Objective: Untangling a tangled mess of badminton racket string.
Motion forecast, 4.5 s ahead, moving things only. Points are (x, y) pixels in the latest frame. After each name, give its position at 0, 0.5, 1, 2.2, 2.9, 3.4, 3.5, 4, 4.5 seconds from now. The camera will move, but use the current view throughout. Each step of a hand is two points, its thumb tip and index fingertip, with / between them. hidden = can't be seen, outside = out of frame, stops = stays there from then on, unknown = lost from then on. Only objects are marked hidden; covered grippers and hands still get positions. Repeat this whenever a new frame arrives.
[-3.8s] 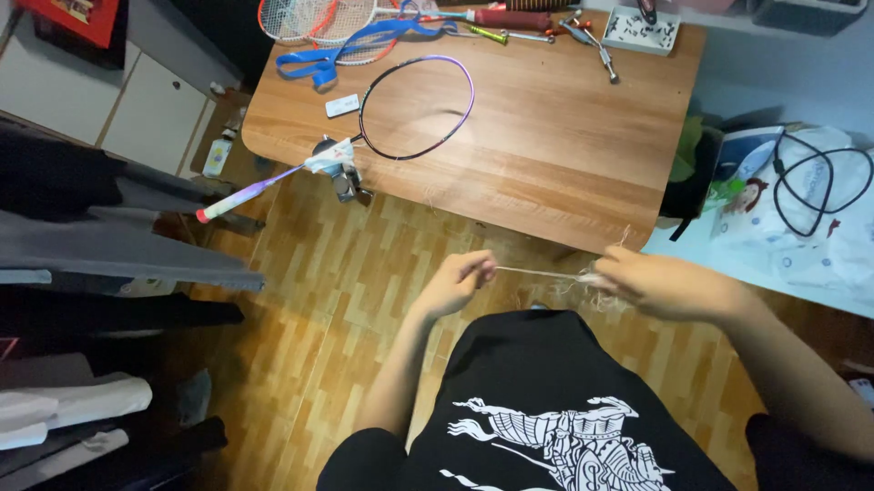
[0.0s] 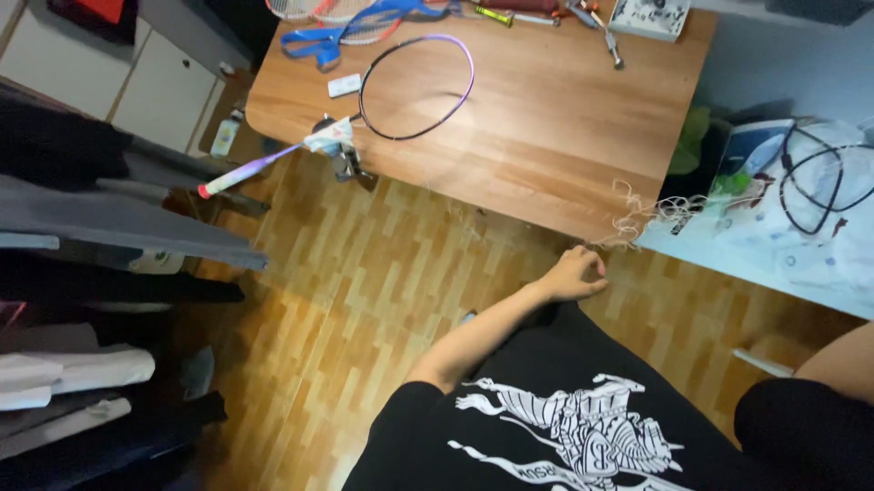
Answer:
tangled white racket string: (658, 214) (735, 276) (632, 271) (609, 298) (555, 255) (520, 271) (539, 287) (534, 200) (554, 128)
left hand: (604, 287)/(600, 272) (620, 301)/(615, 255) (580, 320)/(576, 322) (311, 283)/(289, 254) (383, 251)/(402, 222) (239, 349)/(228, 358) (305, 310)/(291, 306) (488, 246)/(491, 228) (416, 277)/(405, 253)

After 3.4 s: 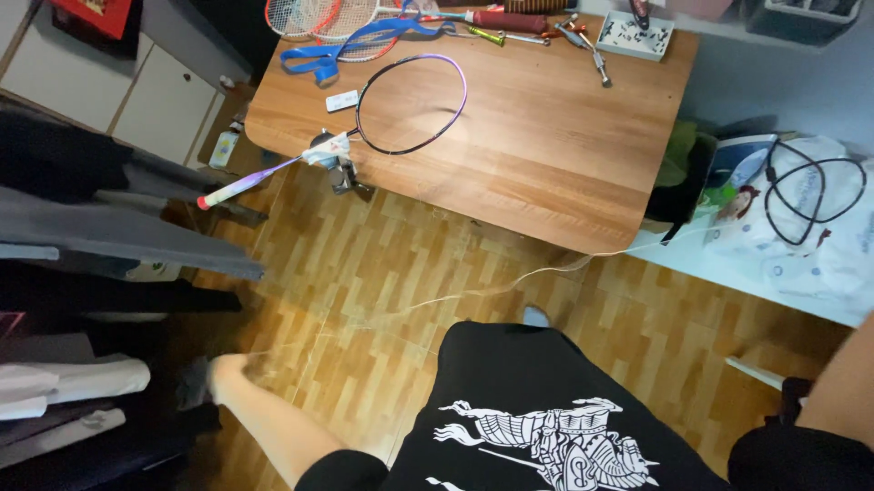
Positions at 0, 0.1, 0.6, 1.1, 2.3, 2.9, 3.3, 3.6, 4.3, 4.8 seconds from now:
tangled white racket string: (526, 277) (547, 293) (545, 207) (567, 137) (597, 190) (568, 223) (529, 244) (537, 262) (523, 252) (620, 180)
left hand: (245, 352)/(234, 360) (312, 314)/(298, 309) (498, 252)/(501, 235) (427, 282)/(416, 258) (369, 308)/(355, 290) (536, 240)/(547, 232) (509, 236)/(520, 234) (527, 270)/(535, 279) (268, 351)/(266, 338) (527, 250)/(539, 234)

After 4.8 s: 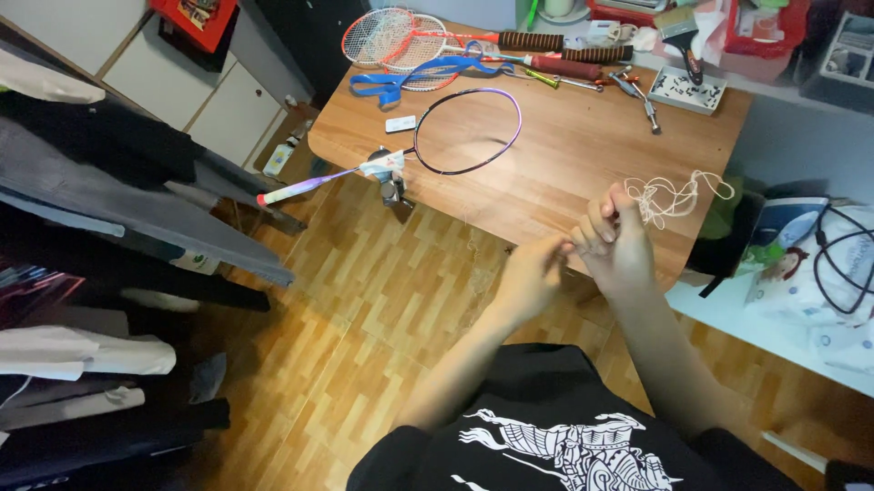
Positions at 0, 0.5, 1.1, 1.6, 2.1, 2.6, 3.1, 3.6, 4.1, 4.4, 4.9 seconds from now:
tangled white racket string: (666, 199) (424, 224) (499, 223) (506, 201) (547, 230) (570, 218) (539, 242) (351, 237) (508, 237) (547, 211) (573, 237)
left hand: (565, 258)/(579, 244) (404, 232)/(419, 235) (496, 257)/(495, 260) (502, 227)/(501, 228) (498, 223)/(481, 225) (530, 234)/(530, 217) (476, 217)/(494, 235) (373, 223)/(386, 231) (494, 218)/(497, 203) (517, 239)/(511, 209) (482, 250)/(491, 244)
right hand: (623, 185)/(615, 213) (813, 159)/(802, 195) (521, 215)/(500, 216) (517, 217)/(510, 214) (547, 239)/(526, 234) (549, 221)/(550, 211) (610, 222)/(601, 250) (796, 206)/(784, 234) (505, 238)/(492, 219) (540, 209)/(518, 209) (721, 163)/(715, 203)

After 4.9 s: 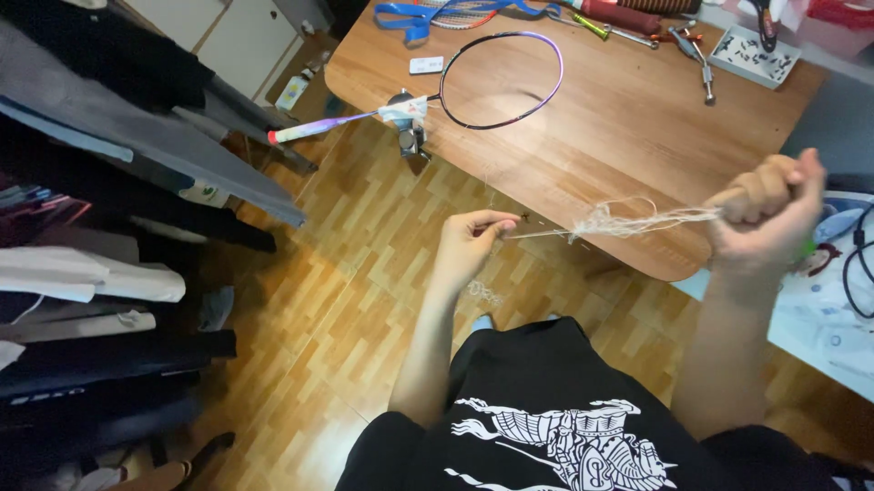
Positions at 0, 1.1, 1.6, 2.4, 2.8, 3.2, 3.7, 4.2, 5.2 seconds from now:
tangled white racket string: (615, 224) (580, 232) (560, 230) (601, 250) (580, 246) (554, 235) (548, 234) (546, 231) (583, 173)
left hand: (512, 227)/(523, 222) (566, 222)/(574, 213) (526, 195)/(532, 194) (585, 230)/(597, 247) (572, 225)/(582, 241) (538, 212)/(548, 230) (532, 210)/(539, 228) (538, 208)/(545, 223) (572, 176)/(579, 177)
right hand: (798, 157)/(782, 202) (613, 244)/(582, 235) (693, 229)/(676, 256) (692, 229)/(705, 195) (604, 278)/(604, 278) (652, 243)/(644, 240) (736, 235)/(717, 236) (589, 271)/(574, 274) (619, 178)/(621, 176)

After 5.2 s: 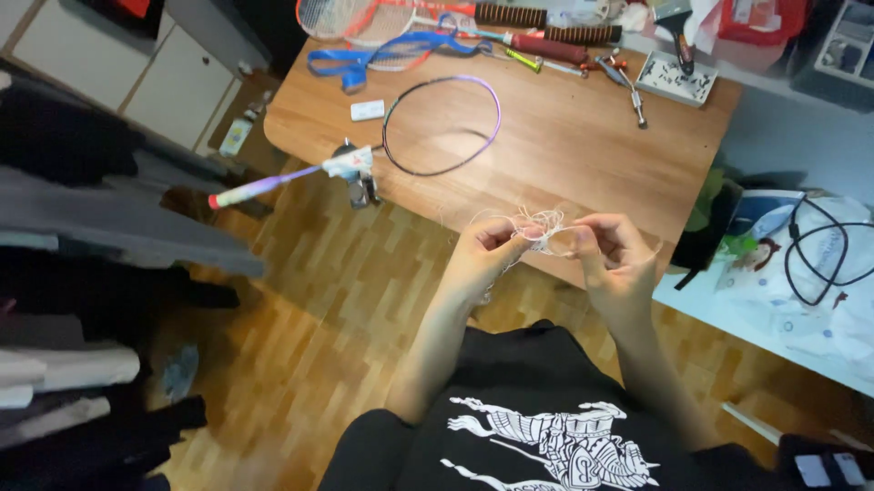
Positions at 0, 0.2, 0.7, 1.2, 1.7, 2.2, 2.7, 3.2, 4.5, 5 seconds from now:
tangled white racket string: (539, 232) (520, 207) (495, 188) (474, 201) (441, 196) (461, 177) (525, 210) (496, 183) (475, 193) (554, 197)
left hand: (530, 235)/(537, 234) (514, 216)/(517, 214) (487, 206)/(494, 194) (468, 214)/(474, 200) (442, 202)/(438, 198) (437, 181)/(434, 171) (451, 198)/(465, 186) (470, 200)/(478, 191) (433, 228)/(449, 215) (412, 234)/(423, 219)
right hand: (575, 235)/(577, 232) (524, 228)/(529, 214) (503, 203)/(500, 194) (482, 212)/(487, 206) (453, 223)/(449, 218) (470, 200)/(483, 209) (563, 192)/(542, 204) (513, 203)/(494, 222) (466, 224)/(440, 228) (545, 173)/(519, 202)

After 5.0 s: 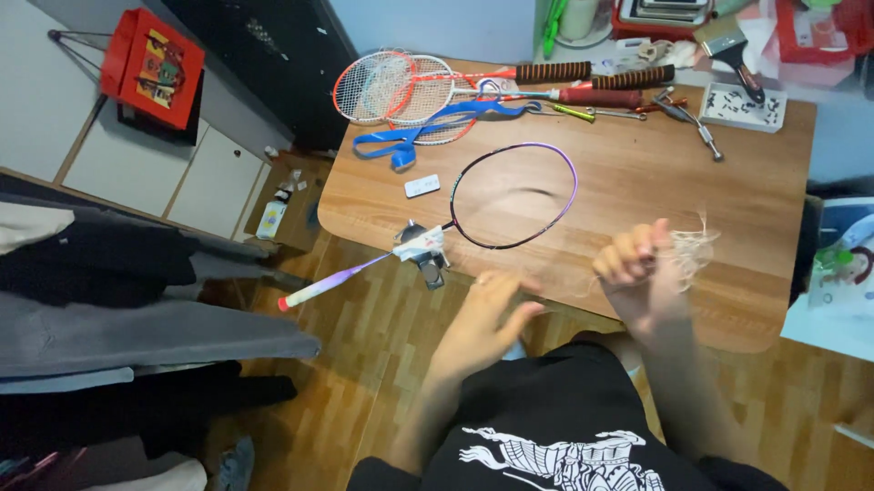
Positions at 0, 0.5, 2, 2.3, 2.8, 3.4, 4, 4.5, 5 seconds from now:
tangled white racket string: (686, 252) (612, 254) (621, 217) (629, 222) (643, 230) (648, 213) (662, 213) (635, 184) (831, 159)
left hand: (529, 311)/(538, 292) (577, 257)/(583, 248) (512, 212)/(503, 240) (510, 206)/(532, 227) (525, 211)/(550, 225) (530, 190)/(555, 187) (613, 214)/(630, 217) (635, 237)/(635, 223) (543, 241)/(552, 240)
right hand: (666, 226)/(645, 261) (625, 246)/(575, 235) outside outside outside outside (765, 192)/(777, 213) (636, 223)/(606, 234) (815, 160)/(805, 158)

